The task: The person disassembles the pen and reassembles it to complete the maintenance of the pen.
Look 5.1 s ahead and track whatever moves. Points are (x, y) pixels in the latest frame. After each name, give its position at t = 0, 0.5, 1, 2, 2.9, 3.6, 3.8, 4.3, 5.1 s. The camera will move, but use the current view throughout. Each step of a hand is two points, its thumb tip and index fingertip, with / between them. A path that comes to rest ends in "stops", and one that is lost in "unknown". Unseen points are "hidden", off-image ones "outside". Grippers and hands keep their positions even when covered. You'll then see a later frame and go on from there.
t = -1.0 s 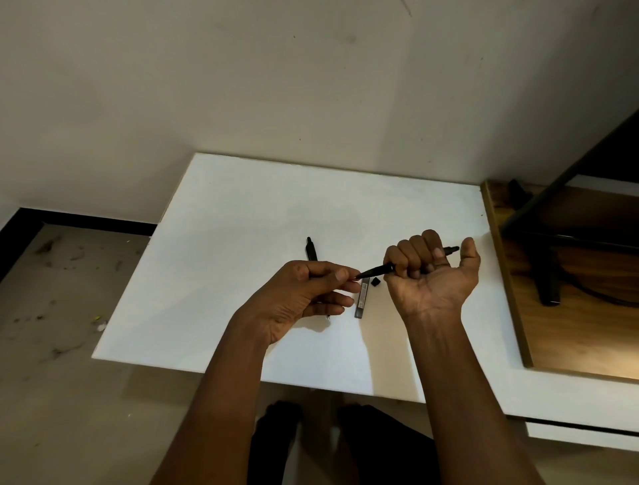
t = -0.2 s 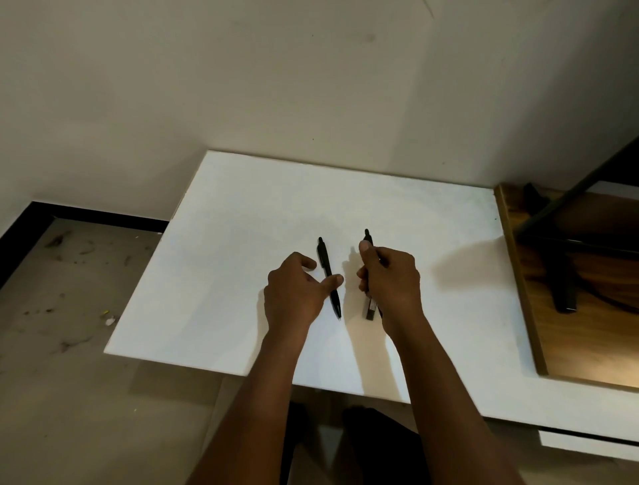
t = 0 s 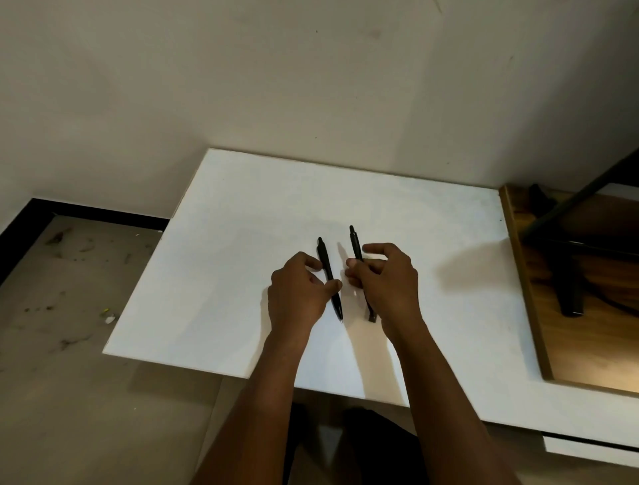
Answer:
black click pen: (359, 264) (345, 283) (349, 280) (362, 252) stops
black click pen: (329, 278) (328, 277) (332, 276) (352, 251) stops
clear lead refill case: (371, 313) hidden hidden (381, 300) (392, 271) (390, 267) (390, 265) (391, 268) (384, 291)
small black cap: hidden hidden hidden (394, 286) hidden (403, 257) (405, 257) (398, 261) (390, 266)
left hand: (341, 278)/(319, 265) (334, 277)/(325, 260) (336, 280)/(329, 264) (391, 296)/(369, 291) (392, 271)/(385, 264) (383, 264)/(383, 257) (380, 263)/(382, 256) (383, 270)/(383, 263) (337, 266)/(335, 266)
right hand: (356, 261)/(363, 252) (341, 268)/(352, 275) (345, 265)/(356, 271) (391, 293)/(387, 279) (413, 256)/(410, 251) (407, 258)/(407, 246) (406, 260)/(405, 252) (402, 263)/(399, 255) (388, 274)/(393, 269)

